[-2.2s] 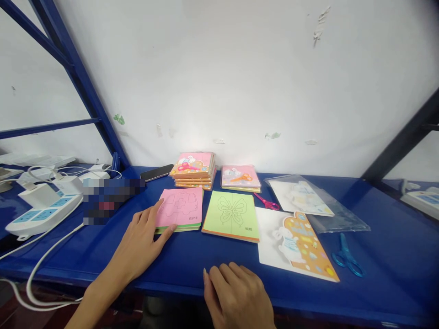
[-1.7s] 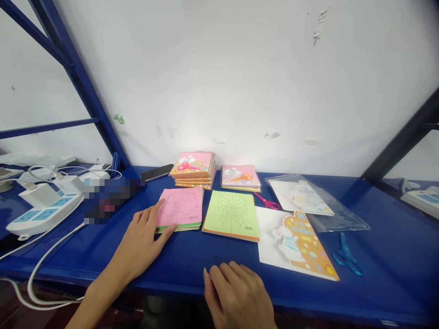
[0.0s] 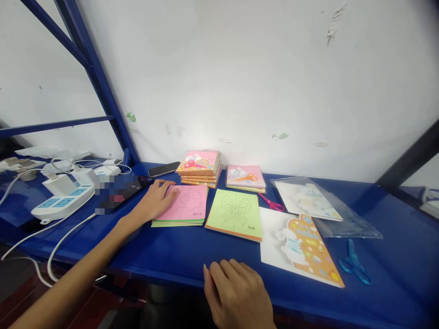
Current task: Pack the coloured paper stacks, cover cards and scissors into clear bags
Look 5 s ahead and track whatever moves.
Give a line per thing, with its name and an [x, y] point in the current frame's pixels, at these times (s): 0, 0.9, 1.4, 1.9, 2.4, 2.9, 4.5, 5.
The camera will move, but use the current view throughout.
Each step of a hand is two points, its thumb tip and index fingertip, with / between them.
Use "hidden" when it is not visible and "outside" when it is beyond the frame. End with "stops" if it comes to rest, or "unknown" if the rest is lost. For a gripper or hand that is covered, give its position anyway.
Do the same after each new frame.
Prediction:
pink-topped paper stack with ambulance drawing: [182, 205] [170, 273] [168, 287] [182, 257] [205, 239] [205, 251] [202, 240] [226, 241]
left hand: [175, 192]/[173, 186] [171, 235]/[170, 227] [129, 254]/[133, 251] [160, 275]/[153, 249] [183, 250]/[179, 234] [190, 250]/[189, 232] [203, 240]/[197, 238] [209, 228]/[216, 224]

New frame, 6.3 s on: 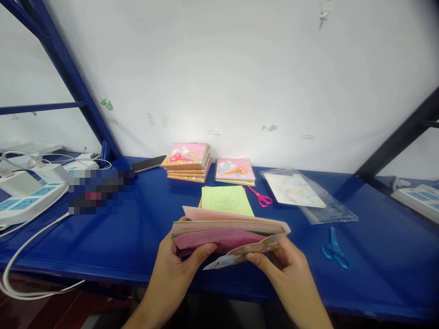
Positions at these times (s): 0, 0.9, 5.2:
pink-topped paper stack with ambulance drawing: [223, 236] [225, 241] [174, 206]
orange cartoon cover card: [246, 247] [244, 247] [196, 208]
left hand: [215, 236]/[208, 227] [232, 245]/[229, 237] [178, 210]/[176, 184]

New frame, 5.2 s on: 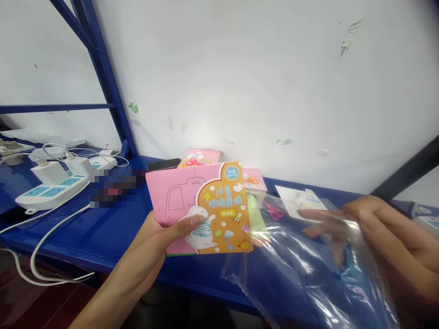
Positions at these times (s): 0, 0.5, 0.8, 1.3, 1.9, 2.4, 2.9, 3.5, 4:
pink-topped paper stack with ambulance drawing: [198, 208] [207, 224] [207, 220] [208, 228] [209, 215] [229, 228] [231, 234] [232, 233] [235, 237]
orange cartoon cover card: [219, 212] [225, 231] [224, 227] [225, 236] [229, 223] [245, 235] [251, 246] [250, 241] [255, 248]
clear plastic bag: hidden [302, 257] [301, 253] [299, 258] [297, 230] [297, 242] [312, 249] [306, 246] [290, 246]
left hand: [205, 213]/[197, 187] [209, 227]/[210, 206] [212, 225]/[210, 208] [212, 231]/[214, 215] [216, 222]/[211, 206] [230, 236]/[225, 222] [227, 238]/[219, 230] [225, 233]/[228, 224] [233, 249]/[230, 232]

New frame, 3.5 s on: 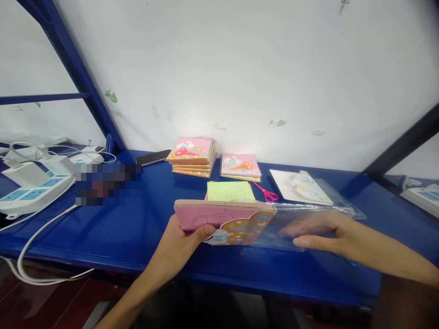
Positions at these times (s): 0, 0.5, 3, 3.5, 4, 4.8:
pink-topped paper stack with ambulance drawing: [223, 221] [226, 225] [167, 199] [158, 203] stops
orange cartoon cover card: [241, 228] [247, 234] [167, 212] [156, 214] [154, 217] [153, 220]
clear plastic bag: [298, 227] [282, 229] [165, 197] [158, 200] [157, 201] [156, 204]
blue scissors: [347, 259] [347, 259] [347, 259] [290, 242] [240, 227] [145, 181]
left hand: [216, 222]/[219, 213] [224, 237]/[221, 220] [145, 179]/[144, 176] [132, 176]/[134, 184] [127, 180]/[134, 182] [131, 188]/[139, 184]
right hand: [297, 242]/[286, 235] [292, 239]/[277, 229] unknown

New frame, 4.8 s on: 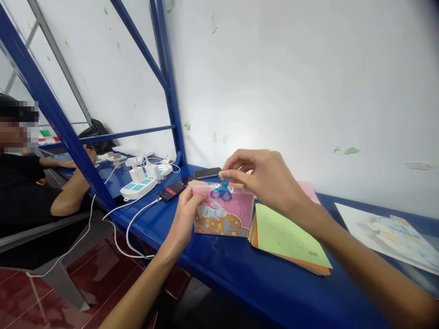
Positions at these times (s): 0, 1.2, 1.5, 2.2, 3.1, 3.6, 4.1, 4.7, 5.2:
pink-topped paper stack with ambulance drawing: [222, 210] [222, 207] [220, 205] [213, 229] [213, 230] [213, 231] stops
orange cartoon cover card: [219, 222] [220, 219] [219, 216] [210, 238] [210, 238] [210, 240] [210, 241] stops
clear plastic bag: [222, 209] [222, 206] [220, 204] [213, 229] [213, 230] [213, 231] stops
blue scissors: [223, 189] [219, 221] [217, 216] [209, 233] [209, 234] [209, 236] [209, 236] [208, 240] [209, 241]
left hand: [208, 193]/[212, 191] [214, 191]/[210, 185] [211, 189]/[207, 186] [207, 207]/[206, 204] [204, 202]/[209, 205] [204, 205]/[209, 208] [211, 206]/[215, 209] [215, 211]/[224, 212] [217, 214]/[226, 214]
right hand: [222, 174]/[224, 178] [236, 197]/[240, 195] [234, 192]/[234, 184] [236, 206]/[239, 207] [241, 208]/[240, 210] [241, 209]/[241, 212] [240, 210]/[240, 212] [236, 206]/[227, 209] [241, 209]/[227, 211]

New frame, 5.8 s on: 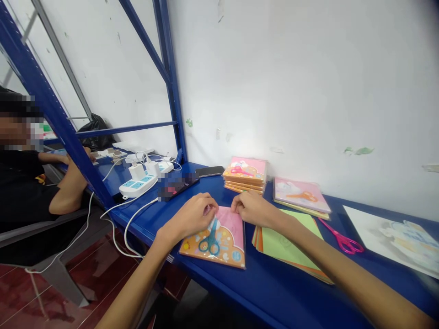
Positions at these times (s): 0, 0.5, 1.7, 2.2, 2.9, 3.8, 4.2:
pink-topped paper stack with ambulance drawing: [215, 235] [212, 232] [313, 172] [303, 189] [310, 189] stops
orange cartoon cover card: [213, 244] [210, 241] [312, 180] [302, 193] [309, 193] stops
clear plastic bag: [215, 235] [212, 232] [313, 172] [303, 189] [310, 189] stops
blue scissors: [211, 240] [209, 238] [310, 176] [301, 189] [307, 189] stops
left hand: [215, 209]/[220, 214] [208, 202]/[209, 199] [205, 179]/[204, 181] [233, 204]/[231, 207] [300, 310]/[280, 250] [248, 224]/[254, 211] [259, 225]/[257, 211]
right hand: [242, 209]/[231, 214] [241, 205]/[235, 208] [325, 170]/[319, 178] [321, 178]/[339, 194] [312, 231]/[338, 259] [308, 236]/[341, 263] [307, 236]/[338, 263]

